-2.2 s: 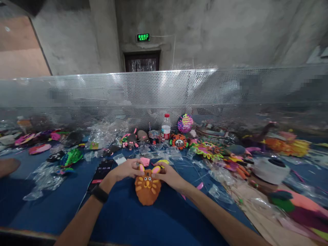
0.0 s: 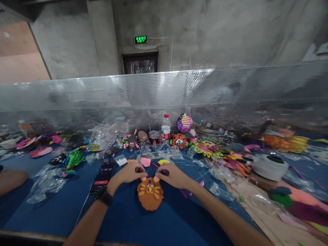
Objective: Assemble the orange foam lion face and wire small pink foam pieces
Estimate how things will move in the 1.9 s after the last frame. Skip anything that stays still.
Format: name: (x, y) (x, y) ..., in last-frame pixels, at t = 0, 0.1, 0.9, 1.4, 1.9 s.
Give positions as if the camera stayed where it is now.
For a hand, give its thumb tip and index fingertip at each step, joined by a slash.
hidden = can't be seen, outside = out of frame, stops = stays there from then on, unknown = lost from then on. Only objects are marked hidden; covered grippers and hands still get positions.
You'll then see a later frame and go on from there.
left hand: (148, 174)/(145, 177) (148, 175)/(145, 176) (147, 177)/(145, 176) (141, 168)/(141, 170) (142, 159)/(141, 165)
right hand: (156, 174)/(156, 177) (156, 177)/(156, 178) (155, 177)/(156, 179) (161, 169)/(159, 171) (172, 145)/(169, 149)

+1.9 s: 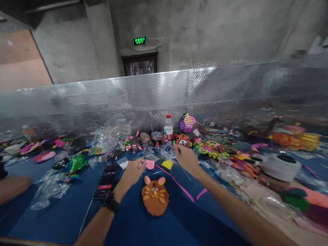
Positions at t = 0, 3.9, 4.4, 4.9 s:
clear plastic water bottle: (168, 129) hidden hidden (166, 219)
red bottle cap: (169, 116) hidden hidden (181, 198)

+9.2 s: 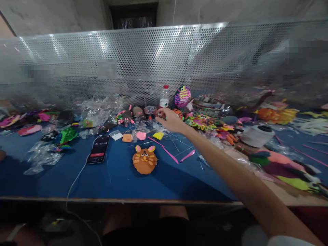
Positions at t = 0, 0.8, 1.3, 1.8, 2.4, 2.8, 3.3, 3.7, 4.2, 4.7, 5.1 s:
orange foam lion face: (145, 160) (145, 160) (143, 161) (142, 167) (142, 169) (143, 170) (143, 171) (142, 172) (142, 172) (146, 165) (146, 164)
right hand: (157, 117)/(157, 113) (147, 132)/(153, 140) (149, 140)/(152, 147) (147, 146)/(148, 153) (146, 150)/(145, 154) (144, 152)/(144, 155) (142, 153)/(145, 156) (142, 153)/(143, 156) (145, 156)/(143, 153) (148, 149)/(145, 144) (149, 150)/(146, 144)

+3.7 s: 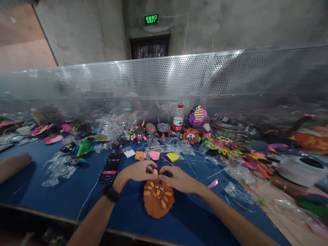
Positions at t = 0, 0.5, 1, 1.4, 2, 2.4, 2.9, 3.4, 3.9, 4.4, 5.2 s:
orange foam lion face: (158, 199) (159, 199) (162, 190) (163, 190) (161, 188) (161, 189) (160, 189) (159, 189) (173, 179) (195, 148) (197, 157)
left hand: (159, 179)/(158, 172) (158, 178)/(159, 173) (158, 172)/(156, 167) (158, 170)/(155, 168) (150, 164)/(148, 168) (154, 170)/(156, 159) (161, 203)/(157, 171) (153, 201)/(146, 175) (163, 175)/(161, 173) (190, 153)/(190, 152) (152, 157)/(152, 159)
right hand: (159, 176)/(159, 179) (162, 181)/(159, 176) (166, 172)/(161, 166) (167, 173)/(163, 165) (169, 164)/(166, 165) (166, 170)/(163, 165) (165, 200)/(163, 169) (166, 178)/(165, 178) (177, 163)/(176, 167) (196, 143)/(194, 145) (168, 159)/(164, 160)

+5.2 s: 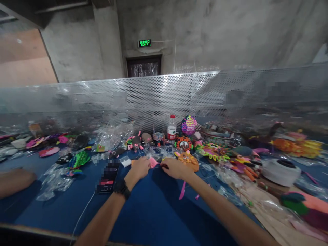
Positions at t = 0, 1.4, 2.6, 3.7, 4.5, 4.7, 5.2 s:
thin silver wires: hidden hidden hidden (155, 154) (158, 162) stops
left hand: (149, 166)/(150, 168) (148, 163)/(149, 166) (137, 143)/(136, 144) (152, 152)/(151, 153) (157, 158)/(158, 158) (158, 160)/(160, 160) (159, 160)/(158, 162)
right hand: (164, 167)/(160, 168) (163, 166)/(162, 168) (171, 151)/(167, 150) (160, 160)/(155, 157) (157, 163)/(154, 169) (158, 165)/(157, 173) (157, 166)/(157, 174)

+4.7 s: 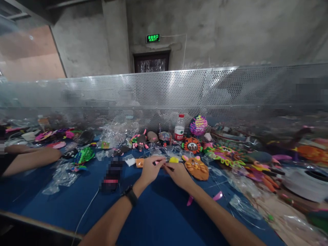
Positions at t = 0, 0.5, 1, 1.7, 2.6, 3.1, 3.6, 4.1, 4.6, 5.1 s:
thin silver wires: (165, 163) (164, 161) (164, 156) (159, 152) (162, 160) (163, 162) (161, 169) (163, 164) (166, 166) (166, 172)
left hand: (165, 160)/(167, 160) (166, 161)/(165, 162) (166, 159)/(165, 160) (162, 154)/(160, 156) (166, 160)/(163, 161) (164, 159)/(163, 161) (165, 160)/(163, 163) (167, 164)/(163, 169) (170, 169)/(166, 174) (171, 170)/(168, 174)
right hand: (164, 166)/(163, 174) (163, 167)/(163, 175) (161, 169)/(163, 177) (160, 166)/(160, 171) (162, 173)/(161, 172) (162, 173)/(160, 169) (160, 168)/(160, 170) (163, 162)/(164, 171) (164, 162)/(166, 168) (166, 163)/(167, 167)

